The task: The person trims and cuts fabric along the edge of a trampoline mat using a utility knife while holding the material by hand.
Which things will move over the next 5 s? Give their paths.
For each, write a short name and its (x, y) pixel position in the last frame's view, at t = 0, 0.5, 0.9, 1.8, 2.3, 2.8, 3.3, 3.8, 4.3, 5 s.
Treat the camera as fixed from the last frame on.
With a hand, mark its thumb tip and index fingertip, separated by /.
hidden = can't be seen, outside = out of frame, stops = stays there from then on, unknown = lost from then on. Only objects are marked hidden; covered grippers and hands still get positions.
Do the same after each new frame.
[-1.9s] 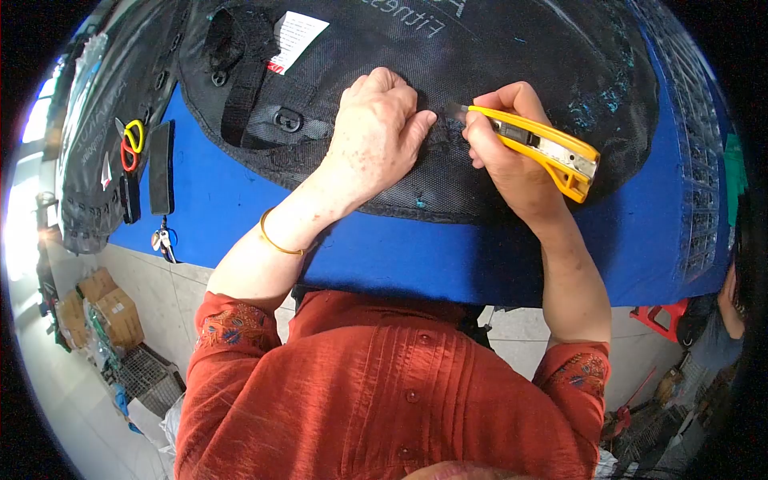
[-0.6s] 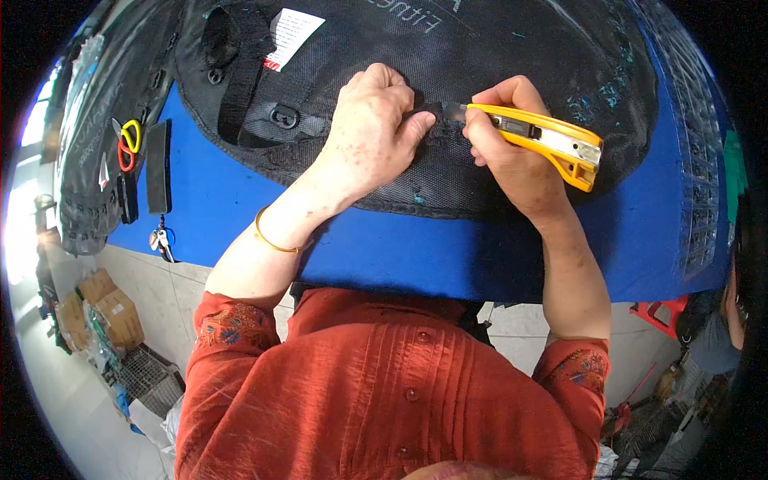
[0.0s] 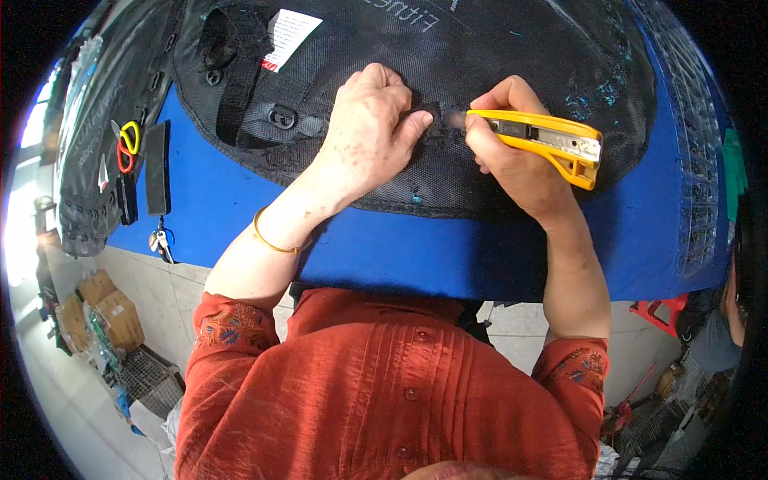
yellow utility knife: (538, 138) (539, 123) (541, 123) (535, 129) (535, 133) (541, 128) (532, 131) (538, 133) stops
right hand: (470, 125)/(483, 118) (477, 142)/(488, 142) (476, 138)/(489, 138) (467, 104)/(482, 99) (467, 111)/(482, 104) (471, 105)/(487, 102) (465, 106)/(481, 99) (468, 114)/(484, 107) (471, 121)/(486, 115) (475, 131)/(488, 133)

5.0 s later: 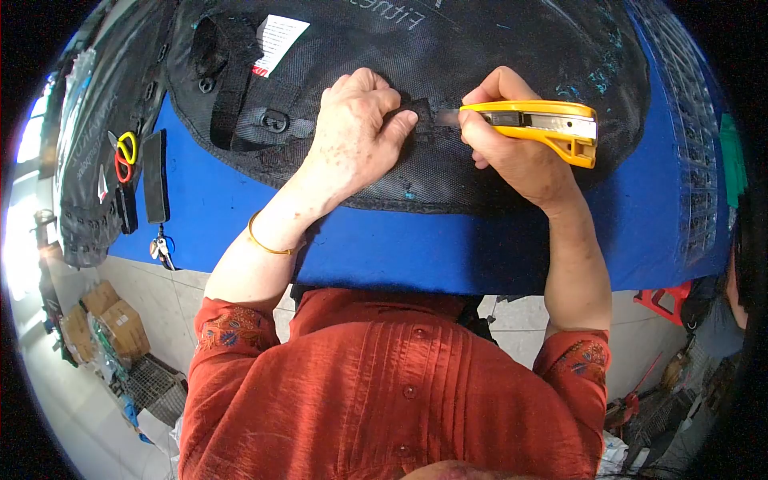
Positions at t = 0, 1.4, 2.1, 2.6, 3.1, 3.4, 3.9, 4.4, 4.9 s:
right hand: (465, 125)/(478, 126) (466, 125)/(478, 122) (464, 122)/(475, 116) (468, 133)/(477, 130) (470, 134)/(483, 132) (460, 112)/(471, 102) (461, 118)/(473, 107) (456, 105)/(469, 93) (460, 103)/(476, 95)

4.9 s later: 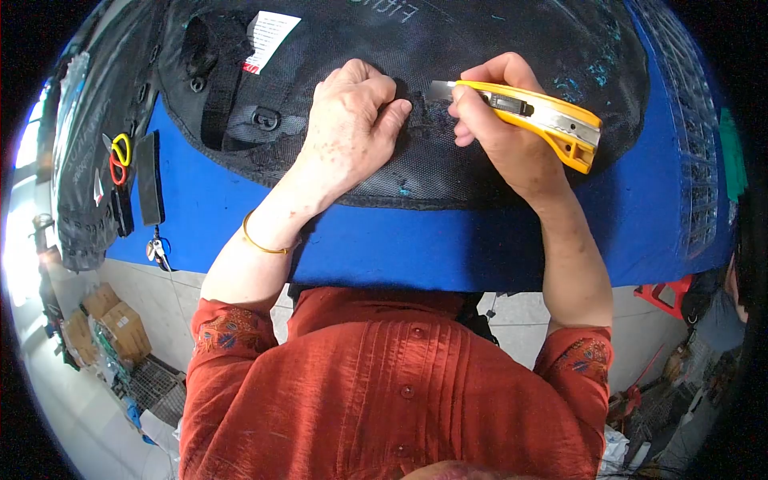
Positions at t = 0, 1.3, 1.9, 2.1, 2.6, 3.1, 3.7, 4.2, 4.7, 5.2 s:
yellow utility knife: (528, 114) (514, 122) (520, 131) (522, 129) (527, 124) (531, 122) (530, 116) (529, 117) stops
right hand: (455, 94)/(471, 86) (445, 97)/(463, 87) (448, 105)/(466, 95) (449, 107)/(467, 96) (457, 110)/(471, 101) (462, 132)/(474, 122) (459, 124)/(473, 121) (455, 106)/(467, 98) (457, 117)/(470, 108) (461, 125)/(472, 115)

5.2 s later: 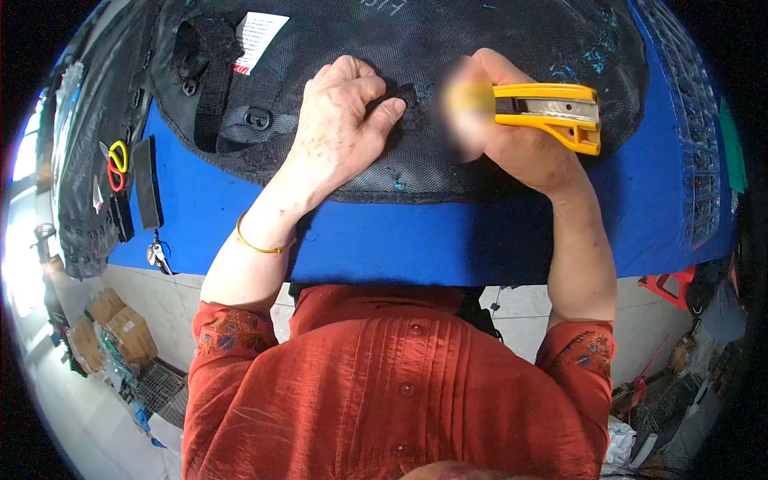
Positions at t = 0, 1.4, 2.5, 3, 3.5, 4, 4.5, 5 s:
yellow utility knife: (528, 109) (525, 106) (518, 116) (517, 108) (514, 116) (518, 116) (523, 114) (527, 113)
right hand: (455, 115)/(465, 105) (446, 87)/(458, 76) (440, 91)/(452, 82) (442, 82)/(455, 73) (441, 97)/(453, 85) (444, 102)/(456, 91) (448, 103)/(460, 94) (460, 117)/(470, 108)

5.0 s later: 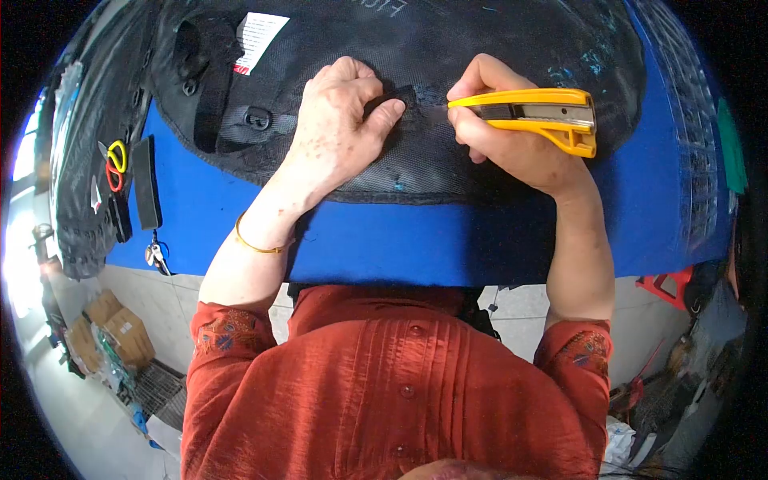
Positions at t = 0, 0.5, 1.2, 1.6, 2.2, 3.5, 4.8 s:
right hand: (460, 118)/(469, 109) (461, 107)/(473, 101) (453, 113)/(463, 101) (443, 108)/(456, 98) (452, 121)/(458, 108) (445, 104)/(457, 92) (441, 97)/(454, 84)

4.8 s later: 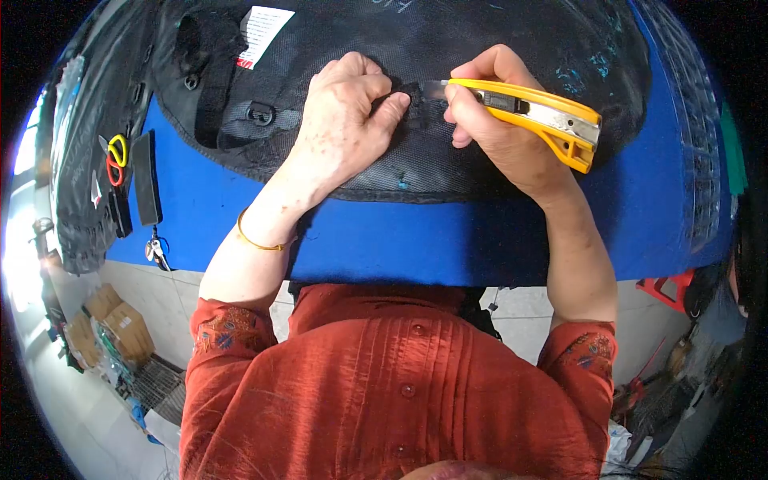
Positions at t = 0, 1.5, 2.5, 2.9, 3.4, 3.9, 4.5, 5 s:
yellow utility knife: (529, 113) (529, 108) (546, 99) (557, 91) (564, 82) (559, 78) stops
left hand: (401, 102)/(386, 98) (402, 101)/(385, 95) (400, 101)/(385, 99) (398, 101)/(380, 98) (402, 100)/(377, 94) (399, 101)/(380, 91) (396, 99)/(374, 89) (396, 98)/(373, 88)
right hand: (450, 94)/(463, 81) (452, 88)/(464, 76) (470, 79)/(474, 71) (496, 52)/(508, 44) (509, 43)/(517, 38) stops

